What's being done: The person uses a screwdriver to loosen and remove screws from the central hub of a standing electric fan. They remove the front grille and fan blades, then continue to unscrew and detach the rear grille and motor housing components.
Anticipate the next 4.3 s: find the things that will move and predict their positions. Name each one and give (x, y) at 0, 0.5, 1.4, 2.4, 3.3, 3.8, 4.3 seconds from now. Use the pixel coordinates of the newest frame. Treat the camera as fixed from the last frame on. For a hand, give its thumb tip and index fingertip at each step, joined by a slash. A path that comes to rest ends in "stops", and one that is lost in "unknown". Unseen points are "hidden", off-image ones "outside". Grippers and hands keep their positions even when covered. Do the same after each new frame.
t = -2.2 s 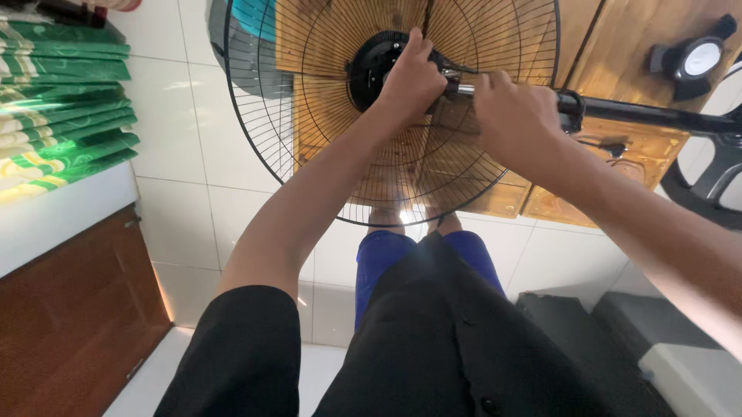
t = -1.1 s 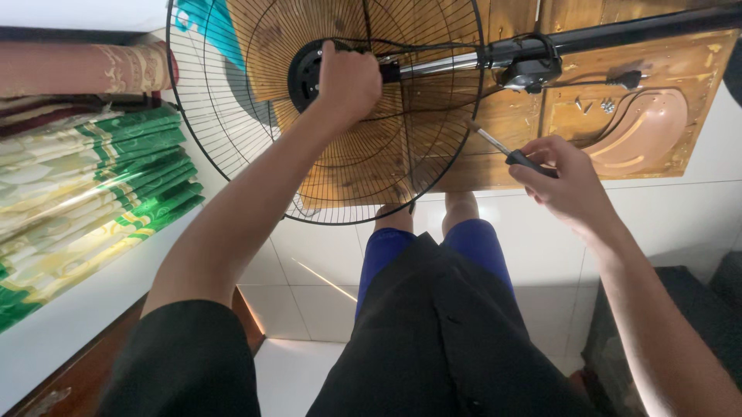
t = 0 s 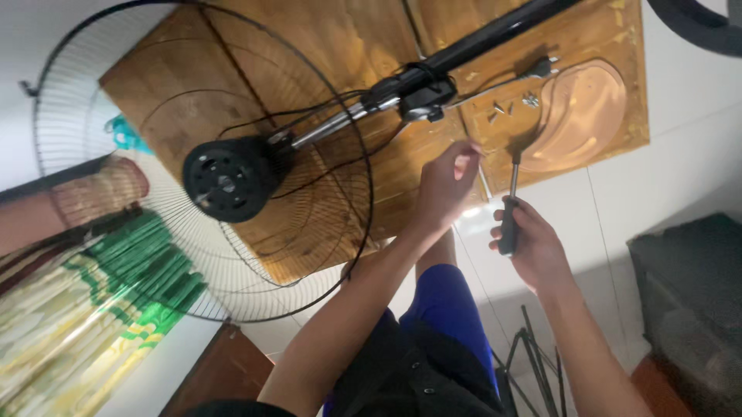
black-handled screwdriver: (510, 206) (280, 175) (186, 171) (184, 152) (191, 162) (180, 165) (179, 165)
small metal screw: (479, 152) (172, 227) hidden hidden hidden hidden hidden
left hand: (476, 160)/(477, 151) (183, 229)/(173, 220) (223, 190)/(153, 179) (216, 195)/(144, 183) (197, 160)/(194, 144) (202, 157)/(203, 144) (204, 155)/(204, 146)
right hand: (519, 212)/(505, 202) (287, 190)/(282, 162) (193, 181)/(184, 161) (191, 154)/(204, 152) (210, 177)/(212, 165) (194, 177)/(206, 172) (179, 173)/(193, 182)

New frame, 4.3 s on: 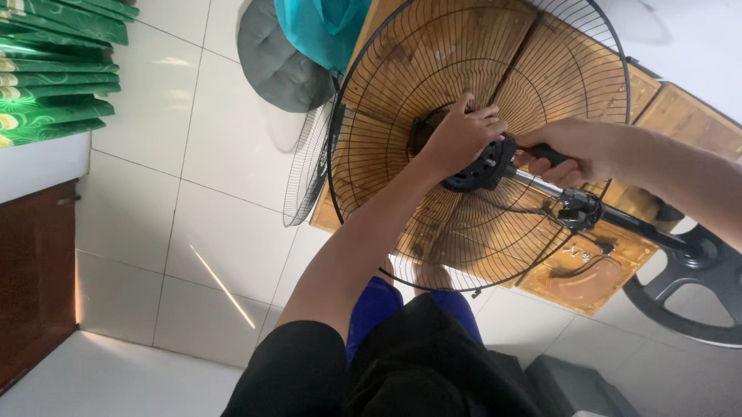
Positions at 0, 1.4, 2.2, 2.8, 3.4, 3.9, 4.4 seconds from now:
black-handled screwdriver: (533, 149) (539, 139) (532, 152) (536, 140) (518, 130) (510, 137) (538, 144)
left hand: (498, 137)/(497, 128) (479, 134)/(477, 80) (475, 148)/(474, 80) stops
right hand: (521, 152)/(522, 168) (526, 126)/(528, 155) (519, 134)/(536, 158) (517, 135)/(523, 161) (508, 147)/(548, 148) (534, 165)/(543, 164) (514, 142)/(524, 161)

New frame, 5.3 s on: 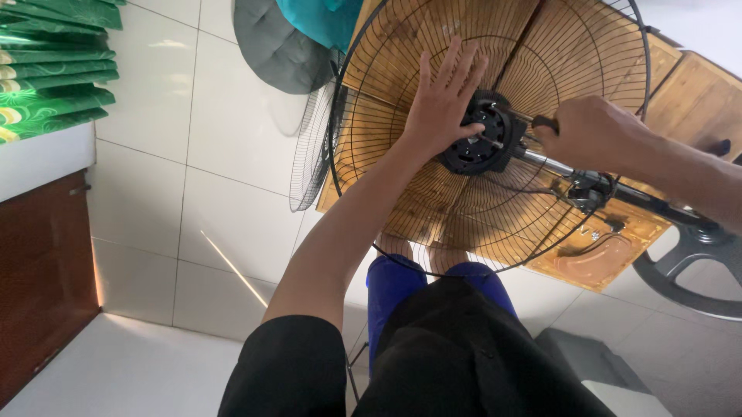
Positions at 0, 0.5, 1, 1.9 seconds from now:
black-handled screwdriver: (538, 122) (544, 122) (520, 122) (536, 116)
left hand: (485, 129)/(485, 55) (483, 131)/(485, 58) (481, 131)/(483, 63) (469, 137)/(468, 108)
right hand: (546, 131)/(574, 147) (544, 118)/(548, 148) (548, 148)/(560, 151) (525, 121)/(529, 105)

